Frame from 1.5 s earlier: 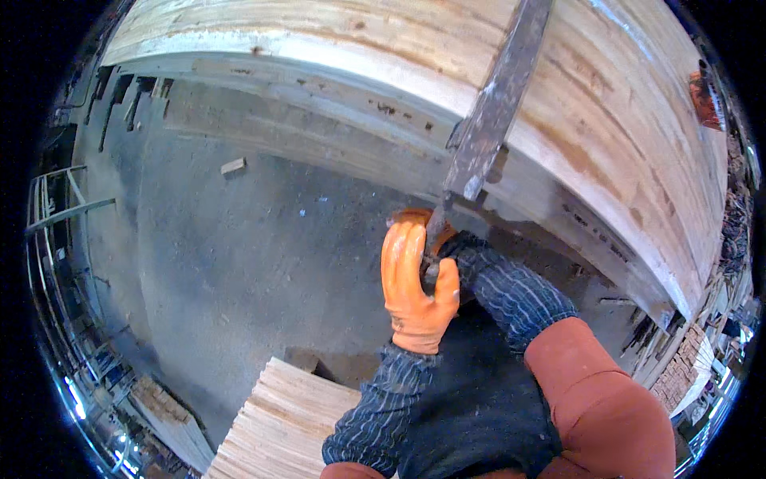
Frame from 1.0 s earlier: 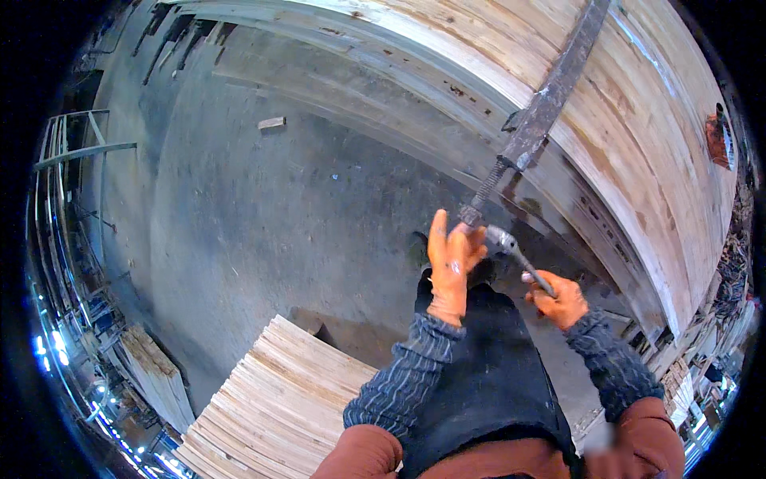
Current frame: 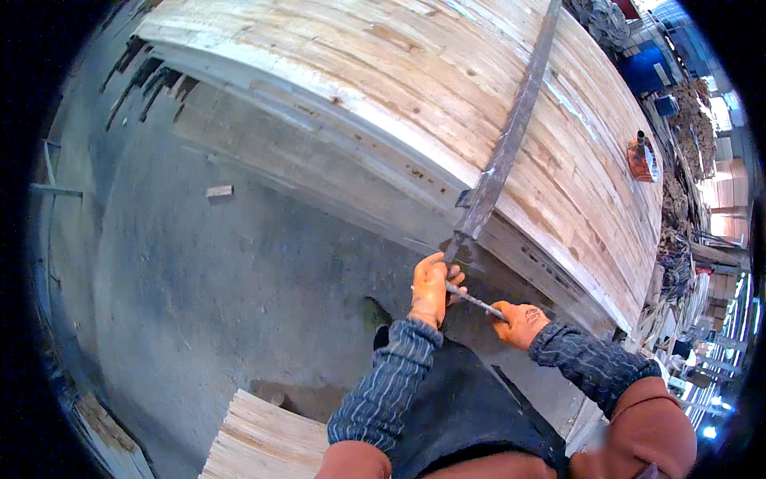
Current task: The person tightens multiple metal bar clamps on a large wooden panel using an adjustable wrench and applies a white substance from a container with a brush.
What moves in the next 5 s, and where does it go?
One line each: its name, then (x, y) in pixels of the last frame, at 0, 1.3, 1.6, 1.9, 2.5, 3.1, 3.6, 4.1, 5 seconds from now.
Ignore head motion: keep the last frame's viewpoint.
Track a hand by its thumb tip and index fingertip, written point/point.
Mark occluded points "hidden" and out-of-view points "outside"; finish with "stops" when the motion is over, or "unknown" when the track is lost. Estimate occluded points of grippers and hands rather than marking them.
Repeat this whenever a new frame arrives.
adjustable wrench: (475, 301) (478, 294) (472, 296) (474, 302) (446, 307) (471, 293) (471, 300) (474, 299) (478, 299)
bar clamp screw: (452, 250) (450, 254) (452, 251) (449, 255) (426, 258) (448, 253) (451, 250) (436, 253) (449, 254)
left hand: (442, 265)/(440, 256) (419, 261)/(434, 258) (437, 254)/(449, 260) (438, 263)/(438, 255) (440, 281)/(413, 262) (423, 253)/(438, 252) (447, 261)/(444, 253) (440, 266)/(426, 248) (412, 269)/(429, 262)
right hand: (497, 325)/(494, 311) (515, 322)/(512, 306) (506, 321)/(513, 316) (497, 322)/(493, 309) (467, 325)/(461, 309) (508, 318)/(507, 305) (491, 318)/(487, 302) (437, 297)/(430, 284) (499, 329)/(490, 316)

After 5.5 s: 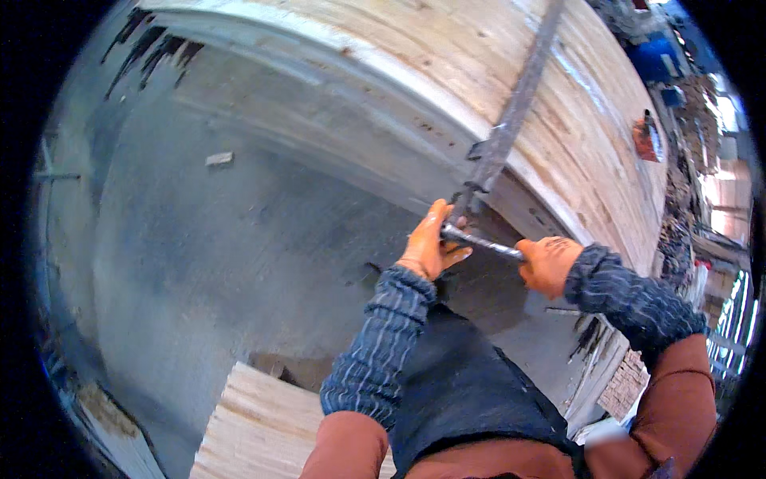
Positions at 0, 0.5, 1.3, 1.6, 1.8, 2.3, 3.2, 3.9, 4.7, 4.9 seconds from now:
adjustable wrench: (483, 243) (465, 266) (447, 267) (474, 272) (483, 266) (483, 246) (474, 239) (475, 247) (412, 243) (312, 141)
bar clamp screw: (462, 205) (464, 199) (456, 209) (471, 206) (467, 208) (454, 210) (453, 204) (457, 206) (459, 236) (459, 236)
left hand: (440, 200)/(455, 210) (441, 225)/(438, 213) (454, 230)/(429, 204) (438, 224)/(435, 218) (430, 220)/(439, 220) (440, 210)/(454, 218) (454, 233)/(462, 216) (452, 219)/(438, 204) (297, 365)/(288, 351) (226, 389)/(228, 379)
right hand: (528, 271)/(532, 264) (486, 288)/(482, 275) (458, 277)/(452, 266) (500, 296)/(493, 269) (524, 300)/(513, 274) (531, 270)/(526, 255) (519, 258)/(509, 240) (481, 255)/(476, 247) (452, 277)/(441, 268) (351, 177)/(341, 164)

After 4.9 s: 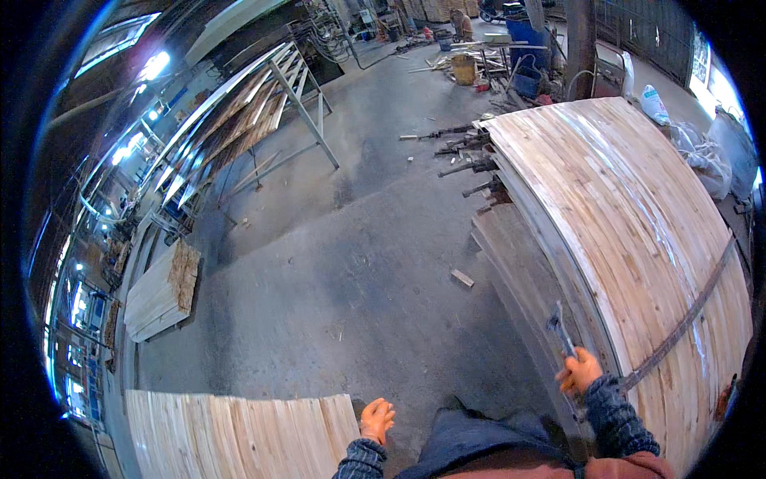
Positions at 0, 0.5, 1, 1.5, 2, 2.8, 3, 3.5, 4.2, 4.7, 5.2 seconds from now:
adjustable wrench: (565, 335) (485, 172) (455, 138) (450, 140) (461, 168) (466, 167) (458, 151) (457, 156) (458, 187) (459, 151) (461, 169)
bar clamp screw: hidden (452, 172) (452, 172) (464, 163) (470, 175) (463, 175) (463, 166) (469, 168) (463, 179) (466, 164) (470, 172)
left hand: (387, 402)/(385, 399) (404, 253)/(405, 254) (405, 190)/(409, 197) (459, 149)/(467, 159) (459, 159)/(465, 163) (445, 151)/(454, 162) (448, 151)/(460, 163) (460, 159)/(466, 164) (453, 153)/(456, 157) (448, 153)/(460, 163) (462, 156)/(467, 163)
right hand: (570, 361)/(567, 352) (502, 185)/(497, 180) (467, 137)/(466, 141) (458, 139)/(462, 142) (464, 174)/(467, 170) (468, 174)/(474, 174) (465, 155)/(471, 157) (462, 160)/(468, 164) (459, 198)/(460, 196) (465, 154)/(471, 158) (467, 176)/(472, 177)

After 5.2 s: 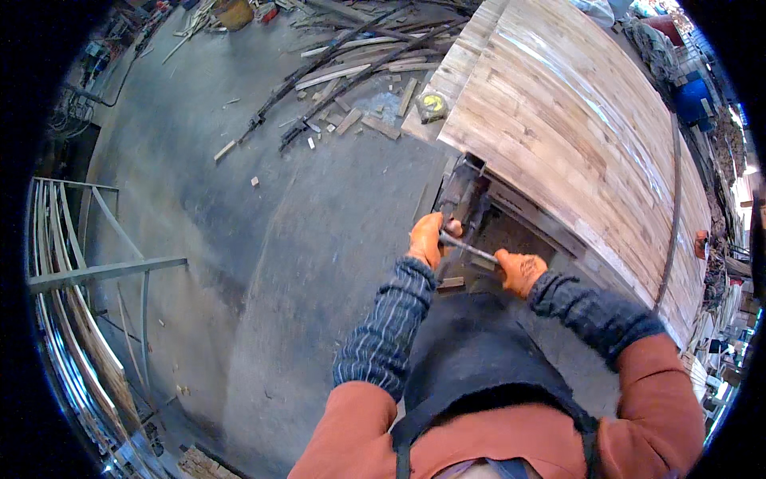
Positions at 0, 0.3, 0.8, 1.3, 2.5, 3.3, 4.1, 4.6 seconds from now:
adjustable wrench: (469, 249) (460, 262) (481, 248) (461, 243) (445, 258) (465, 244) (450, 262) (439, 273)
bar clamp screw: (448, 214) (443, 222) (444, 220) (446, 213) (429, 217) (446, 215) (434, 220) (421, 216)
left hand: (443, 213)/(453, 217) (440, 227)/(438, 218) (410, 222)/(425, 219) (422, 212)/(441, 217) (430, 226)/(425, 214) (422, 210)/(443, 215) (430, 219)/(435, 220) (425, 232)/(417, 224)
right hand: (505, 272)/(507, 264) (476, 273)/(471, 259) (511, 275)/(508, 261) (502, 263)/(503, 256) (464, 277)/(457, 262) (506, 265)/(506, 260) (472, 283)/(468, 273) (465, 298)/(463, 291)

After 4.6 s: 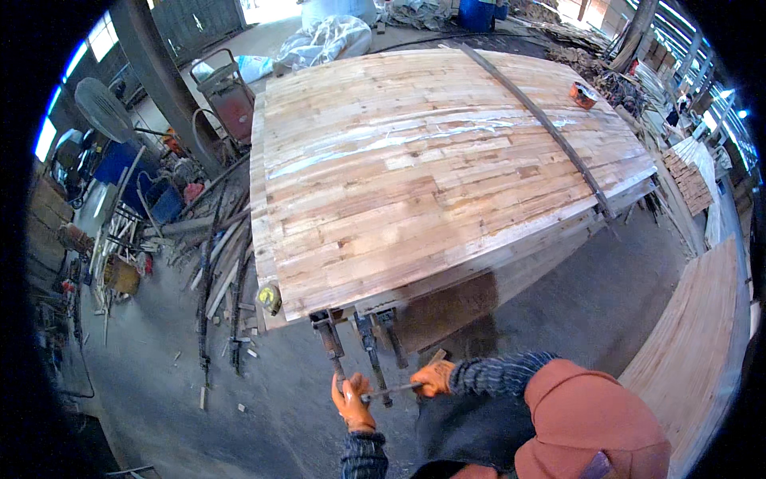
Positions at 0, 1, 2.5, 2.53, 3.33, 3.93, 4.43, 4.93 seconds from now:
adjustable wrench: (391, 390) (657, 289) (675, 199) (675, 198) (666, 211) (669, 208) (674, 199) (670, 206)
left hand: (348, 380)/(344, 374) (591, 261)/(582, 263) (666, 201)/(662, 205) stops
right hand: (427, 389)/(422, 384) (656, 303)/(653, 308) (682, 197)/(681, 199) (682, 197)/(681, 198) (670, 209)/(667, 209) (673, 205)/(670, 205) (680, 196)/(678, 196) (674, 204)/(672, 205)

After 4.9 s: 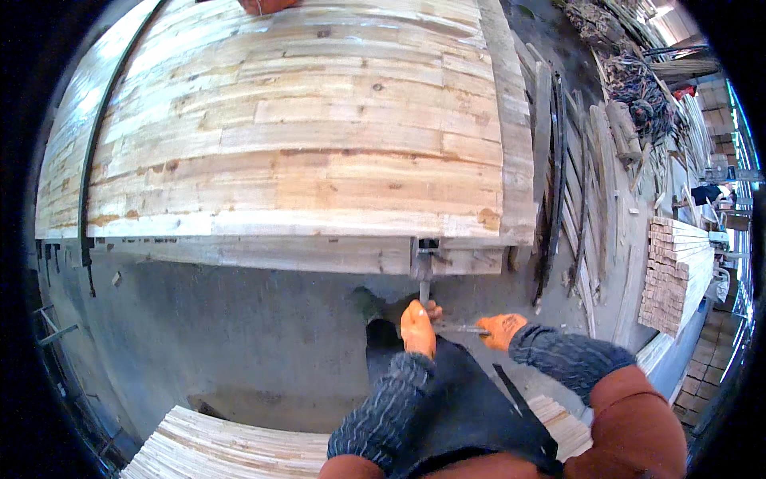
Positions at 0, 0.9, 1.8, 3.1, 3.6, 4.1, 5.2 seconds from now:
adjustable wrench: (461, 328) (455, 325) (439, 334) (453, 316) (447, 310) (432, 317) (436, 326)
left hand: (416, 304)/(430, 304) (394, 305)/(422, 295) (407, 310)/(422, 305) (402, 305)/(423, 292) (415, 289)/(438, 287) (417, 285)/(440, 291) (408, 298)/(427, 302)
right hand: (481, 336)/(481, 329) (490, 329)/(488, 316) (446, 338)/(446, 324) (465, 327)/(456, 312) (466, 313)/(463, 303) (446, 327)/(451, 325) (448, 333)/(451, 322)

